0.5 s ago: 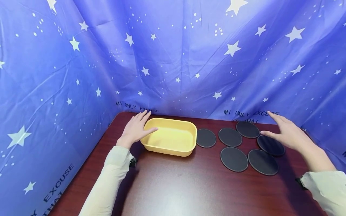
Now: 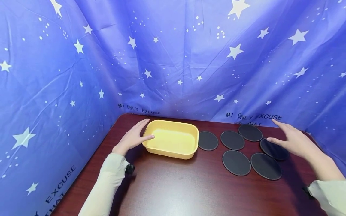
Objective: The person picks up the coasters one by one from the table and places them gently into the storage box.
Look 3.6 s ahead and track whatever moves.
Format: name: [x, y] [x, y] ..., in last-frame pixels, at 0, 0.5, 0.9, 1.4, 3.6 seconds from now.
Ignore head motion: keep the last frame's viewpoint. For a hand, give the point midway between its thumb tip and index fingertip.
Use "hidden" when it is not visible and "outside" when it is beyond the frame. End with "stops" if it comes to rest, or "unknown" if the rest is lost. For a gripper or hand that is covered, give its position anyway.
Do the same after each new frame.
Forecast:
left hand: [153, 128] [151, 136] stops
right hand: [273, 129] [273, 131] [275, 133] [280, 133] unknown

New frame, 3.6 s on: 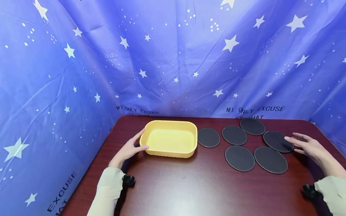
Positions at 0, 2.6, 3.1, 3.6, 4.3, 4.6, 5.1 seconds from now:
round black coaster: [278, 142] hidden hidden [268, 134] [264, 132] [262, 131] [256, 132]

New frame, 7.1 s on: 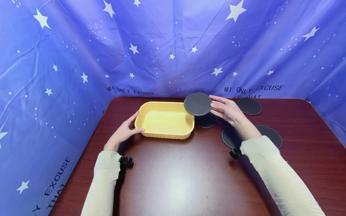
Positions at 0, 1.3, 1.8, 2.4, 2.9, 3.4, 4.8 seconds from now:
round black coaster: [198, 104] [170, 109] [162, 110] [159, 116] [158, 123] [156, 125] [156, 125]
right hand: [213, 100] [184, 106] [176, 110] [172, 114] [169, 119] [167, 122] [185, 114]

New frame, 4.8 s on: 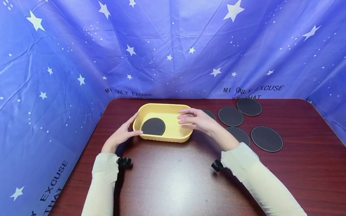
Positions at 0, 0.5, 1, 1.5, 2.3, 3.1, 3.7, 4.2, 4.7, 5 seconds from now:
right hand: [183, 116] [201, 118] [223, 119] [245, 122] [274, 125] [285, 131] [276, 139] [274, 138] [280, 138] [283, 137]

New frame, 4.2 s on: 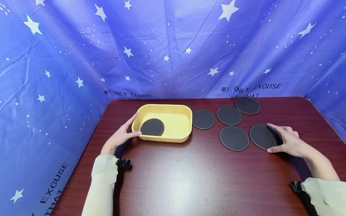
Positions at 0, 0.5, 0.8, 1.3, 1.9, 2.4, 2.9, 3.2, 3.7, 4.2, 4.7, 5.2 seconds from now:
round black coaster: [265, 137] [268, 137] [268, 136] [267, 132] [257, 126] [246, 123] [238, 121] [232, 120] [222, 116] [212, 112] [202, 111] [193, 113]
right hand: [272, 137] [279, 137] [281, 135] [286, 131] [276, 125] [264, 120] [256, 119] [250, 117] [238, 112] [228, 108] [217, 107] [209, 109]

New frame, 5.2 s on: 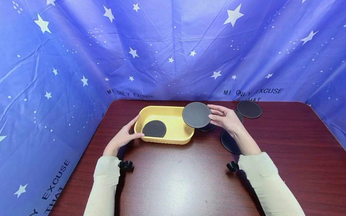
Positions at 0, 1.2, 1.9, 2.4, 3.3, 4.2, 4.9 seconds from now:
round black coaster: [197, 115] [170, 120] [159, 124] [159, 127] [154, 129] stops
right hand: [211, 111] [182, 115] [169, 119] [168, 123] [167, 125] [171, 121] [176, 123]

